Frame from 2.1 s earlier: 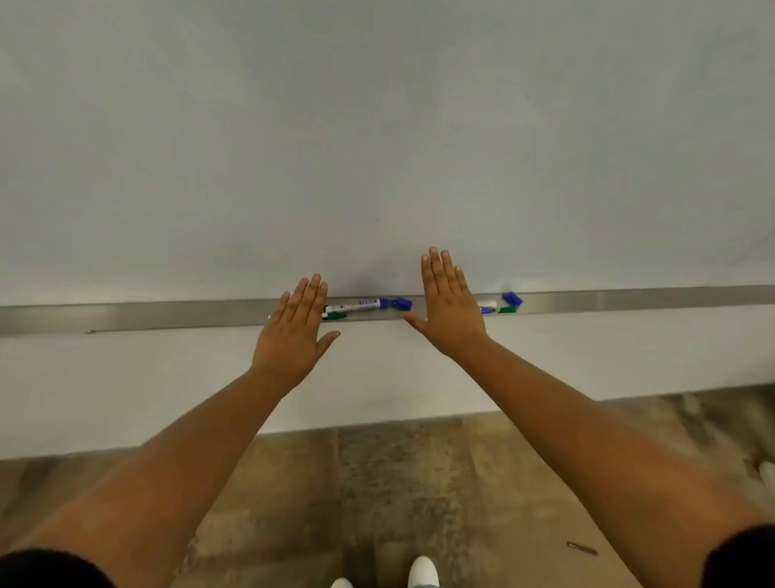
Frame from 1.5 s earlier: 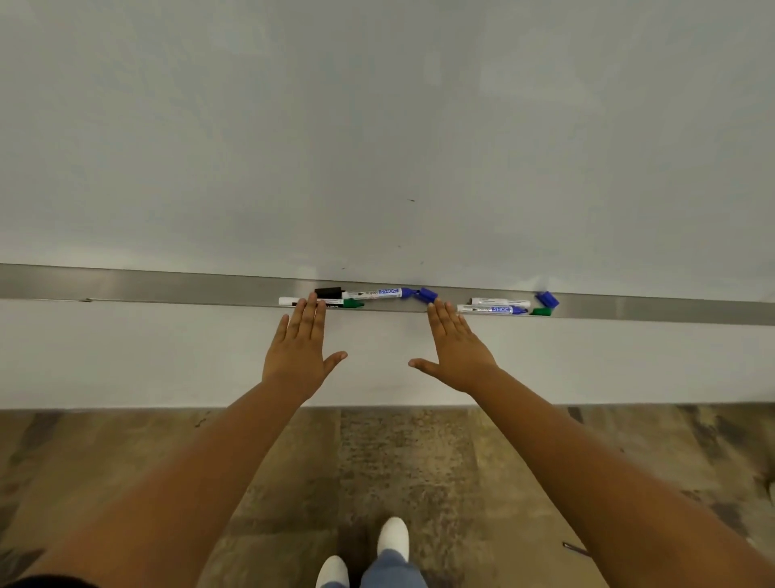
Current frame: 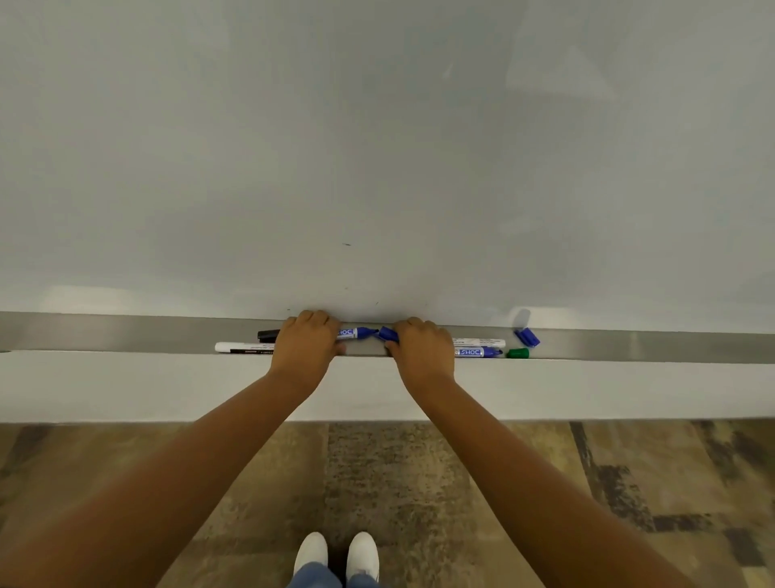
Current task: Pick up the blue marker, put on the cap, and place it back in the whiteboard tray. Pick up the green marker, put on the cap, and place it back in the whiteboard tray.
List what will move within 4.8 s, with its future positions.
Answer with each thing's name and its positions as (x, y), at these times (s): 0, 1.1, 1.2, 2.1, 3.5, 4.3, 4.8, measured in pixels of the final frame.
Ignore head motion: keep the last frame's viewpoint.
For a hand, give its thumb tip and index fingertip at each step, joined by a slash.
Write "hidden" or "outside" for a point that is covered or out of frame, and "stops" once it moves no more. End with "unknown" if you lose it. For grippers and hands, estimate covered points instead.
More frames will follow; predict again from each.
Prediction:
blue whiteboard marker: (337, 335) (342, 348) (336, 347) (337, 363) (384, 336) stops
blue marker cap: (387, 333) (407, 327) (398, 329) (377, 349) (419, 340) stops
green marker cap: (518, 353) (518, 353) (518, 353) (518, 353) (518, 353) (515, 353) (533, 345)
left hand: (341, 338)/(331, 326) (347, 353)/(354, 335) (339, 353)/(351, 332) (328, 364)/(341, 345) (278, 347)/(265, 328) (276, 366)/(273, 349) (272, 359)/(268, 342)
right hand: (390, 333)/(399, 330) (412, 324)/(398, 327) (403, 326)/(392, 329) (371, 337)/(367, 357) (432, 332)/(440, 339) (501, 353)/(508, 350) (518, 347)/(512, 338)

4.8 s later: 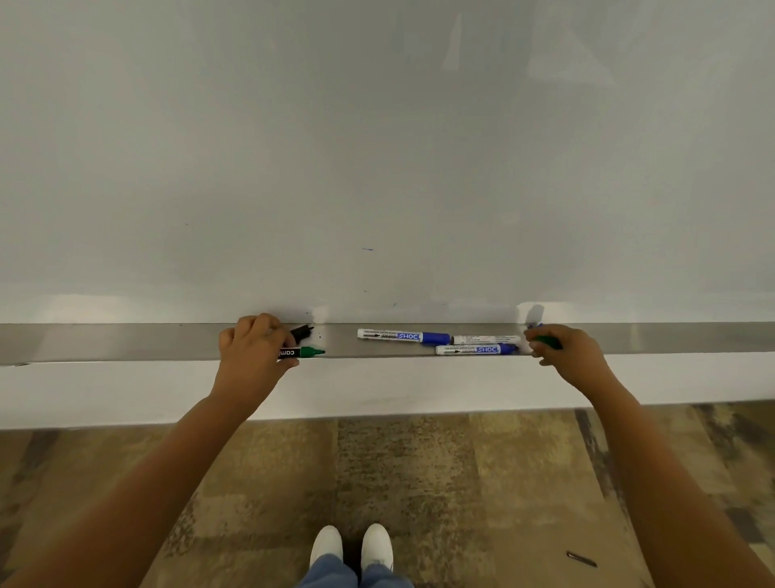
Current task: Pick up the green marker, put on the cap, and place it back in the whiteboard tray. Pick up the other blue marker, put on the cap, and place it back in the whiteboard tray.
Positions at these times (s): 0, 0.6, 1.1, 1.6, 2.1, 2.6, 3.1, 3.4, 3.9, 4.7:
green whiteboard marker: (283, 353) (346, 356) (346, 371) (382, 391) (385, 383) (434, 325) stops
green marker cap: (549, 341) (418, 341) (417, 358) (406, 392) (407, 383) (465, 325) stops
blue whiteboard marker: (476, 349) (476, 349) (476, 349) (476, 349) (476, 349) (476, 349) (482, 351) (483, 352) (418, 369) (398, 382)
left hand: (292, 363)/(288, 346) (367, 357)/(363, 341) (366, 374)/(369, 354) (392, 394)/(393, 379) (394, 383)/(394, 367) (367, 421)/(367, 397) (363, 437)/(368, 417) (369, 433)/(374, 414) (411, 370)/(398, 347) (386, 380)/(381, 365)
right hand: (534, 343)/(527, 334) (421, 331)/(408, 333) (401, 348)/(393, 346) (409, 357)/(411, 395) (407, 354)/(403, 381) (465, 301)/(475, 341) (479, 348)/(490, 347) (484, 352)/(491, 341) (409, 355)/(412, 346) (530, 330)/(537, 326)

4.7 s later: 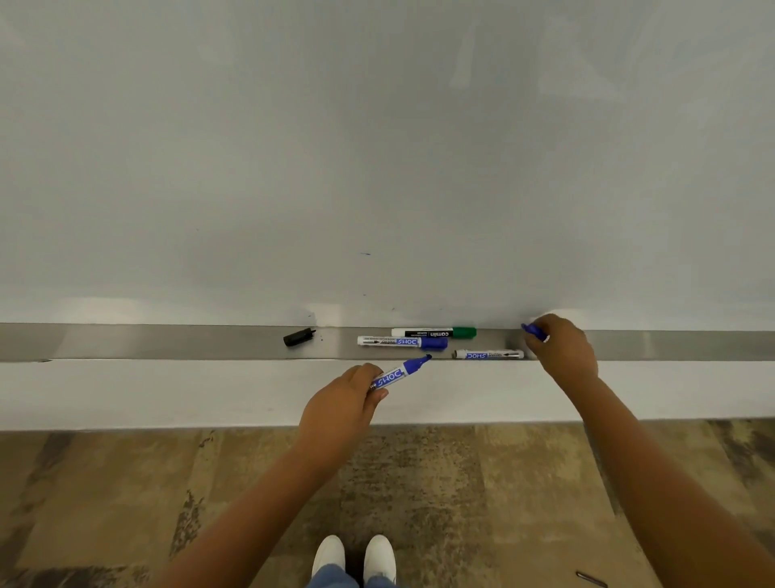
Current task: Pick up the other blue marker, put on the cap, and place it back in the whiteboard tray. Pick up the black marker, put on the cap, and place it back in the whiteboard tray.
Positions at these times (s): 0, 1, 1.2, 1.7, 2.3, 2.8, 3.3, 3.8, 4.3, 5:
blue whiteboard marker: (390, 377) (391, 387) (389, 391) (413, 400) (433, 400) (512, 346) (507, 358) stops
blue marker cap: (534, 331) (431, 360) (436, 363) (440, 376) (451, 380) (534, 340) (542, 350) stops
black whiteboard marker with white barrel: (488, 354) (488, 354) (488, 354) (488, 354) (488, 354) (488, 354) (492, 357) (492, 355) (462, 344) (399, 351)
black marker cap: (299, 337) (299, 337) (299, 337) (299, 337) (299, 337) (299, 337) (299, 337) (304, 338) (303, 344) (351, 335)
left hand: (383, 379)/(379, 365) (383, 379)/(380, 358) (380, 382)/(379, 358) (400, 385)/(400, 362) (409, 392)/(409, 374) (376, 381)/(377, 368) (344, 359)/(331, 342) (308, 345)/(297, 329) (306, 347)/(301, 342) (337, 327)/(356, 326)
right hand: (528, 335)/(535, 332) (426, 344)/(422, 355) (436, 343)/(436, 352) (429, 347)/(433, 364) (434, 354)/(436, 367) (537, 319)/(527, 335) (497, 342)/(502, 337) (485, 357)/(482, 342) (450, 340)/(450, 320) (397, 351)/(384, 329)

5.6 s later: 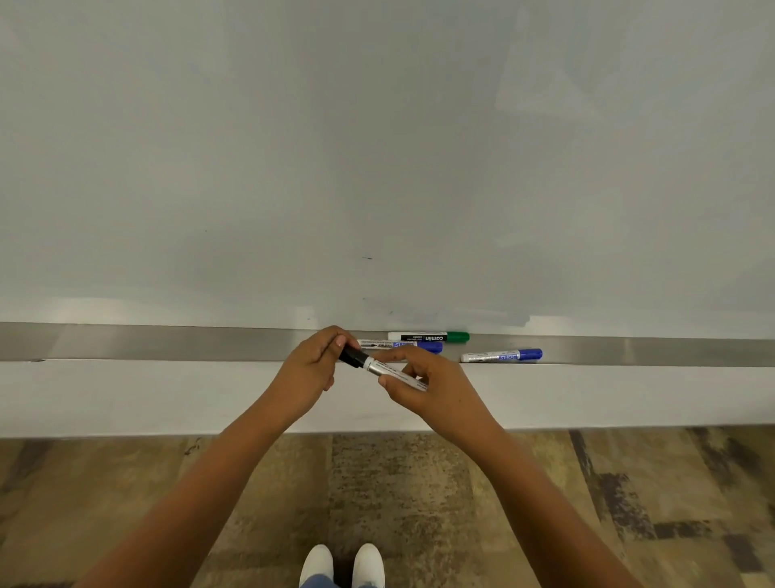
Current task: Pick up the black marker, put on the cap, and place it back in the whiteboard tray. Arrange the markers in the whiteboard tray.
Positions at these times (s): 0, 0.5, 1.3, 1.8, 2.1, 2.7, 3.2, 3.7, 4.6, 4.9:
blue whiteboard marker: (398, 346) (398, 346) (398, 346) (398, 346) (398, 346) (398, 349) (396, 346) (380, 327) (375, 349) (375, 349)
blue marker cap: (430, 347) (430, 347) (430, 347) (430, 347) (430, 347) (423, 351) (425, 349) (365, 323) (345, 354) (344, 355)
black whiteboard marker with white barrel: (392, 373) (383, 381) (488, 342) (507, 343) (501, 347) (514, 349) stops
black marker cap: (352, 356) (356, 368) (459, 338) (481, 344) (484, 348) stops
left hand: (340, 332)/(359, 349) (345, 342)/(359, 364) (349, 393)/(353, 390) (348, 396)/(356, 401) (350, 397)/(357, 401) (339, 400)/(348, 405) (340, 399)/(347, 403) (331, 403)/(339, 407) (337, 388)/(342, 390) (327, 380)/(334, 379)
right hand: (380, 373)/(370, 353) (372, 378)/(368, 367) (485, 344)/(485, 335) (517, 346)/(507, 336) (494, 345)/(482, 335) (430, 345)/(423, 340) (418, 354)/(415, 343) (366, 327)/(359, 315) (414, 365)/(414, 345) (401, 340)/(406, 327)

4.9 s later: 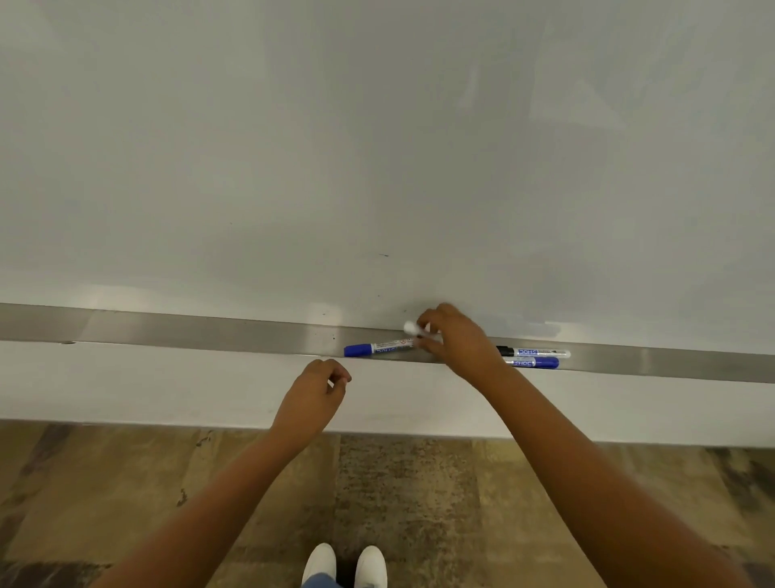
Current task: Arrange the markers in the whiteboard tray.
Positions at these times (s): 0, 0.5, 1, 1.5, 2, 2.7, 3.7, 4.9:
blue whiteboard marker: (387, 347) (392, 347) (387, 354) (385, 354) (372, 352) (353, 351) stops
blue marker cap: (357, 350) (365, 350) (357, 352) (355, 352) (344, 350) (323, 349) stops
green whiteboard marker: (436, 337) (408, 326) (405, 345) (394, 342) (370, 341) (354, 341) stops
green marker cap: hidden (377, 331) (376, 343) (366, 340) (342, 338) (323, 338) stops
blue whiteboard marker: (518, 361) (518, 361) (518, 361) (518, 361) (518, 361) (518, 361) (473, 358) (449, 339)
blue marker cap: (546, 361) (546, 361) (546, 361) (546, 361) (546, 361) (546, 361) (506, 360) (419, 352)
left hand: (340, 374)/(347, 374) (370, 355)/(361, 321) (355, 367)/(333, 332) (339, 347)/(342, 341) (328, 348)/(339, 340) (300, 345)/(302, 334) stops
right hand: (414, 339)/(419, 326) (422, 315)/(420, 325) (434, 338)/(449, 333) (430, 345)/(439, 340) (424, 360)/(415, 339) (494, 346)/(484, 340) (505, 355)/(510, 349) (476, 322)/(484, 312)

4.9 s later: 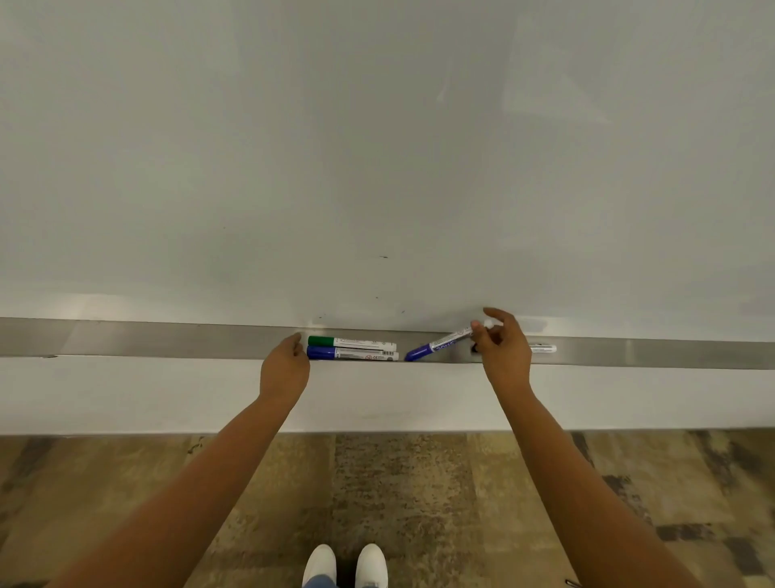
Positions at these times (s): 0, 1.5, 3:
blue whiteboard marker: (451, 339) (439, 357) (439, 356)
black whiteboard marker with white barrel: (533, 348) (514, 349) (438, 347)
black marker cap: (476, 348) (488, 346) (409, 345)
right hand: (475, 320)/(482, 310) (540, 352)/(524, 346) (487, 348)/(477, 347)

